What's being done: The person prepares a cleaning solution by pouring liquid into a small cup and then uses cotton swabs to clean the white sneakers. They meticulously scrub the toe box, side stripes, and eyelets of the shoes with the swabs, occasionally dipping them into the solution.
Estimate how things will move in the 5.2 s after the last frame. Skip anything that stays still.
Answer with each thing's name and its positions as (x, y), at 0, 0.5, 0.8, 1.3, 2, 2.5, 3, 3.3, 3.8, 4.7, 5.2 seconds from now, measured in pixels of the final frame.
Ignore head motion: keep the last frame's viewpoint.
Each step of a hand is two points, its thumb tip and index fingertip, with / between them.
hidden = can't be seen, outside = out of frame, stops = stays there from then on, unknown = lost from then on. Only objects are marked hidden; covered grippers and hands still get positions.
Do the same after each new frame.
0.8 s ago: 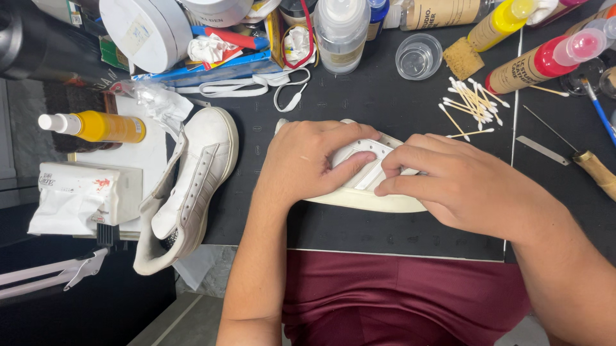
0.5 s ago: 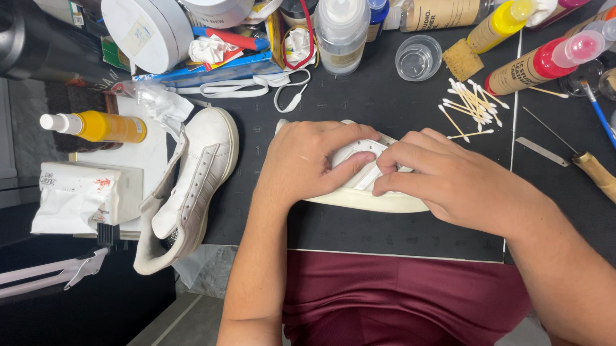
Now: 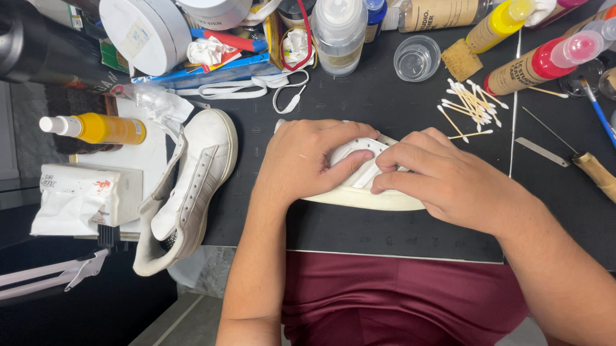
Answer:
white sneaker with beige stripes: (362, 172) (363, 171) (363, 173) (364, 172) (361, 172) (359, 170) (353, 172) (338, 168) (345, 171) stops
small thin dark-tipped hand tool: hidden hidden hidden hidden (410, 166) (419, 173) (428, 179) (412, 201) (405, 201) stops
left hand: (366, 156)/(372, 135) (368, 156)/(373, 135) (370, 159)/(377, 138) (367, 157)/(374, 134) (366, 156)/(374, 133) (366, 155)/(373, 135) (351, 168)/(347, 145) (339, 185)/(328, 161) (345, 187)/(333, 161) stops
right hand: (409, 193)/(380, 189) (407, 189)/(378, 185) (397, 190)/(374, 186) (407, 189)/(401, 177) (403, 196)/(384, 187) (392, 193)/(374, 185) (418, 187)/(415, 169) (399, 201)/(399, 187) (388, 199)/(388, 187) (379, 191)/(390, 192) (381, 197)/(391, 195)

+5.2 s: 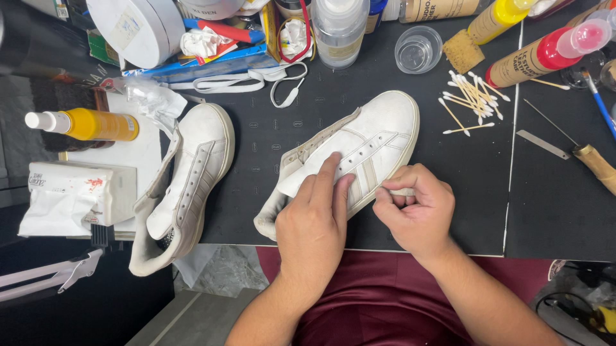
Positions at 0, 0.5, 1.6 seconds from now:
small thin dark-tipped hand tool: (402, 192) (410, 187) (403, 178)
right hand: (380, 189)/(391, 187) (392, 188)/(397, 179) (384, 195)/(374, 180)

